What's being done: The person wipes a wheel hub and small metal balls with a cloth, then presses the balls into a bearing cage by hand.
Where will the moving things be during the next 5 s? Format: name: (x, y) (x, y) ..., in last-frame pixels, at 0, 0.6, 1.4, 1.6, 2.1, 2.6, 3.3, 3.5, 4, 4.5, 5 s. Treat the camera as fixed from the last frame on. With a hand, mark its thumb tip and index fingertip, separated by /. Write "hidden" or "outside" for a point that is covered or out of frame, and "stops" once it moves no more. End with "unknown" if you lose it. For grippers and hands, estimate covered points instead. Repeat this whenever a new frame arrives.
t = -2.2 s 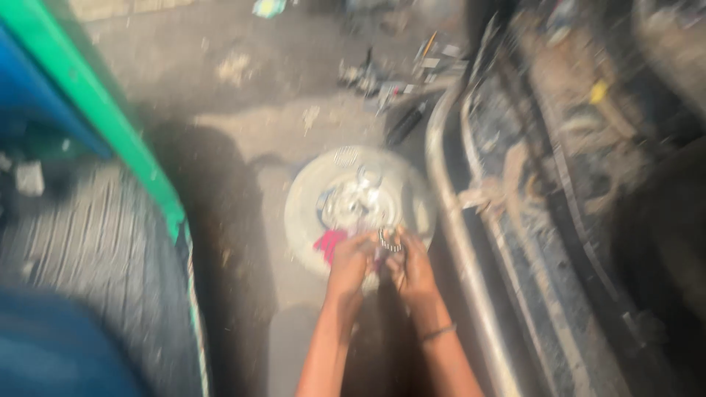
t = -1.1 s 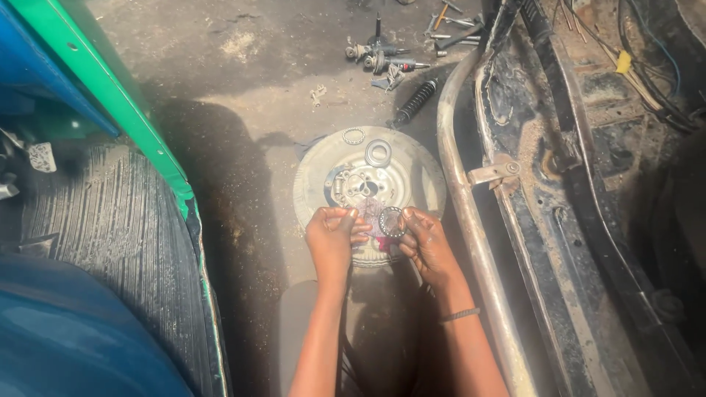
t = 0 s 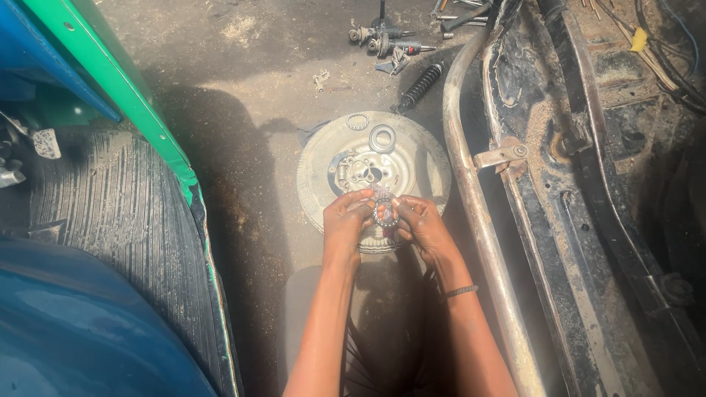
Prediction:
ring-shaped bearing cage: (385, 212) (379, 206) (391, 163) (392, 163) (392, 164) (384, 193) (381, 203) (383, 204) (380, 202) stops
left hand: (371, 206)/(374, 194) (374, 200)/(365, 194) (380, 208)/(380, 194) (383, 205)/(382, 185) (379, 207)/(379, 189) (360, 191)/(364, 186) (366, 193)/(375, 192) (376, 202)/(379, 201) (375, 199)/(378, 191) stops
right hand: (393, 202)/(392, 210) (388, 194)/(387, 201) (405, 166)/(401, 186) (404, 169)/(401, 183) (397, 175)/(396, 180) (394, 182)/(394, 192) (390, 190)/(390, 200) (390, 193)/(389, 204) (388, 189)/(392, 201) (389, 187)/(390, 198) (387, 185)/(386, 192)

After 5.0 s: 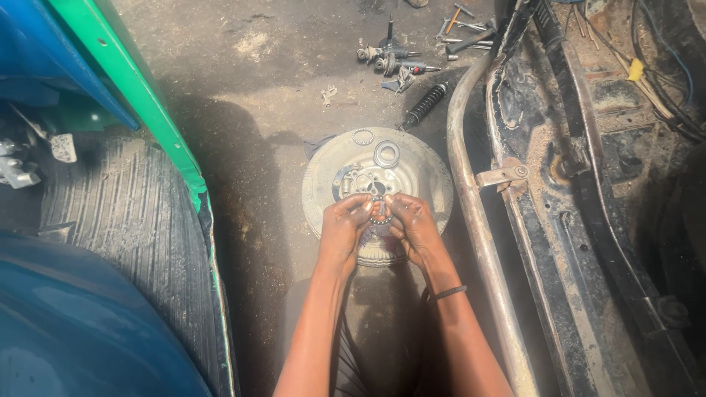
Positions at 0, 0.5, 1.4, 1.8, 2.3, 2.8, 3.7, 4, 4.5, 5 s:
ring-shaped bearing cage: (379, 210) (382, 211) (389, 198) (387, 197) (396, 196) (383, 223) (377, 219) (383, 218) (381, 215) (377, 215)
left hand: (370, 209)/(375, 200) (371, 210)/(377, 206) (395, 229)/(396, 223) (388, 231)/(386, 218) (369, 218)/(371, 213) (369, 212)/(377, 206) (374, 220)/(377, 209) (374, 215)/(372, 196) (373, 209)/(367, 198) (373, 211)/(357, 208)
right hand: (387, 199)/(386, 205) (399, 198)/(392, 209) (402, 192)/(394, 197) (397, 198)/(392, 203) (408, 195)/(405, 203) (391, 214)/(391, 222) (383, 212)/(379, 220) (392, 207)/(393, 207) (386, 205)/(384, 213) (383, 206)/(384, 213)

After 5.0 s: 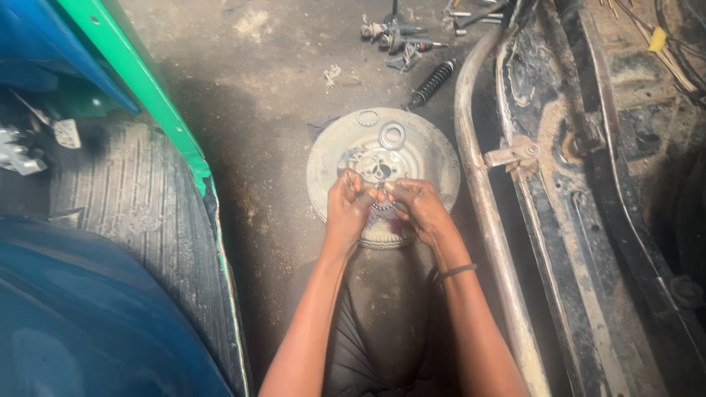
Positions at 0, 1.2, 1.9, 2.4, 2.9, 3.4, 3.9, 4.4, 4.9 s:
ring-shaped bearing cage: (382, 197) (386, 167) (388, 161) (393, 172) (388, 197) (391, 199) (386, 199) (401, 180) (399, 165)
left hand: (378, 193)/(362, 190) (388, 204)/(387, 182) (392, 201)/(393, 183) (372, 193)/(372, 186) (371, 187)/(376, 183) (374, 195)/(379, 187) (378, 197)/(367, 187) (366, 192)/(365, 179) (400, 202)/(405, 186)
right hand: (388, 187)/(389, 195) (401, 175)/(395, 175) (405, 168)/(399, 169) (410, 170)/(405, 175) (394, 178)/(390, 193) (394, 182)/(389, 193) (388, 181)/(389, 197) (415, 170)/(409, 184) (408, 171)/(400, 177)

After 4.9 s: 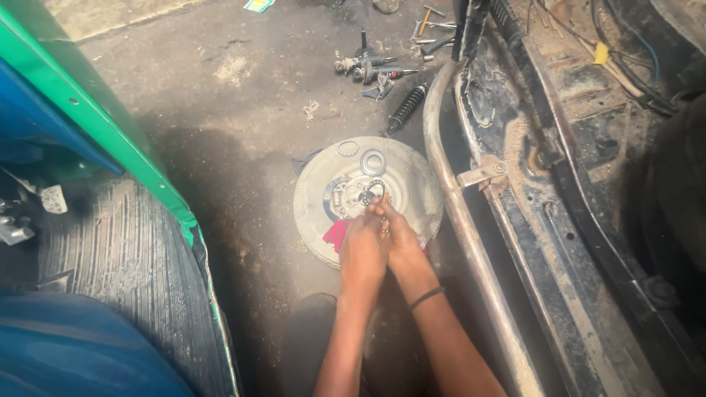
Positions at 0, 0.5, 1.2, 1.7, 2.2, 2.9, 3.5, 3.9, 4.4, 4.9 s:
ring-shaped bearing cage: (375, 191) (380, 198) (371, 194) (371, 188) (368, 214) (370, 221) (369, 216) (377, 201) (373, 190) (380, 205)
left hand: (377, 228)/(380, 212) (378, 231)/(381, 227) (373, 233)/(375, 226) (373, 234)/(376, 224) (347, 210)/(350, 198) (360, 220)/(364, 213) (362, 213)/(360, 205) (366, 221)/(365, 210) (382, 227)/(384, 226) (351, 198)/(351, 192)
right hand: (384, 195)/(377, 201) (388, 204)/(379, 210) (381, 201)/(369, 208) (379, 195)/(373, 199) (376, 201)/(373, 208) (372, 208)/(368, 217) (371, 201)/(366, 213) (387, 202)/(380, 208) (385, 194)/(381, 195) (392, 195)/(390, 207)

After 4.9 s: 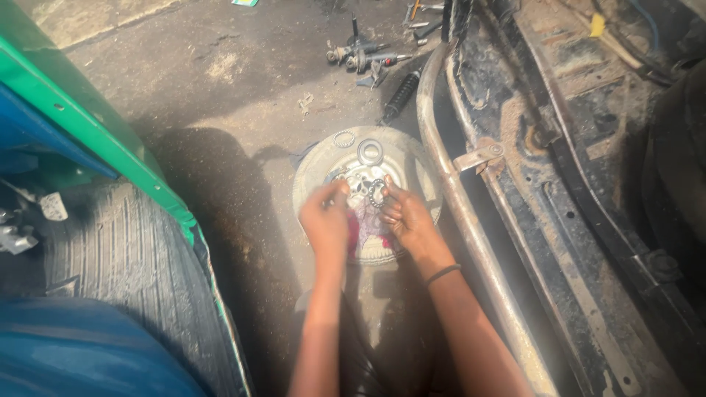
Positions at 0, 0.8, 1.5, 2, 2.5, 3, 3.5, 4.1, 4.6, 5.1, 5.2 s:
ring-shaped bearing cage: (378, 193) (370, 213) (370, 209) (377, 184) (384, 174) (382, 180) (381, 185) (378, 205) stops
left hand: (348, 187)/(348, 181) (356, 206)/(364, 203) (361, 205)/(367, 202) (347, 206)/(359, 201) (390, 213)/(390, 200) (386, 215)/(374, 186) (387, 223)/(382, 219) (364, 194)/(370, 190) (365, 199)/(371, 193) (369, 201)/(361, 191) (368, 201)/(356, 193)
right hand: (390, 182)/(389, 194) (369, 195)/(369, 208) (378, 189)/(381, 200) (388, 181)/(378, 190) (399, 174)/(384, 174) (398, 182)/(384, 179) (395, 181)/(380, 185) (390, 190)/(396, 211) (391, 192)/(397, 213) (383, 193)/(391, 212) (382, 194)/(391, 213)

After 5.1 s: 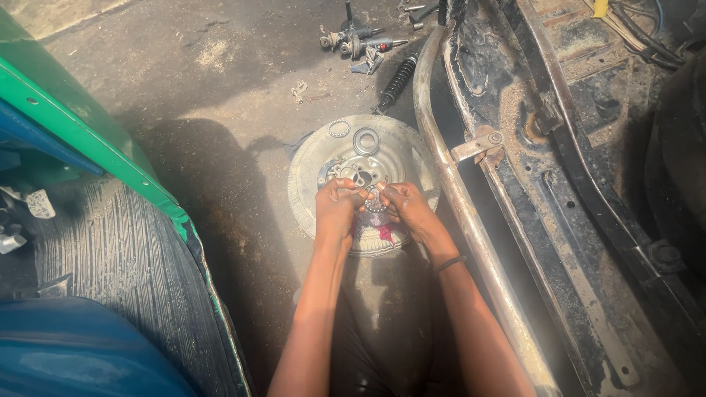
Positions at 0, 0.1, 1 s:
ring-shaped bearing cage: (375, 198) (373, 198) (389, 203)
left hand: (365, 194)/(357, 184) (364, 194)/(351, 186) (377, 294)/(385, 301)
right hand: (378, 186)/(388, 205) (377, 187)/(387, 206) (398, 190)/(402, 209)

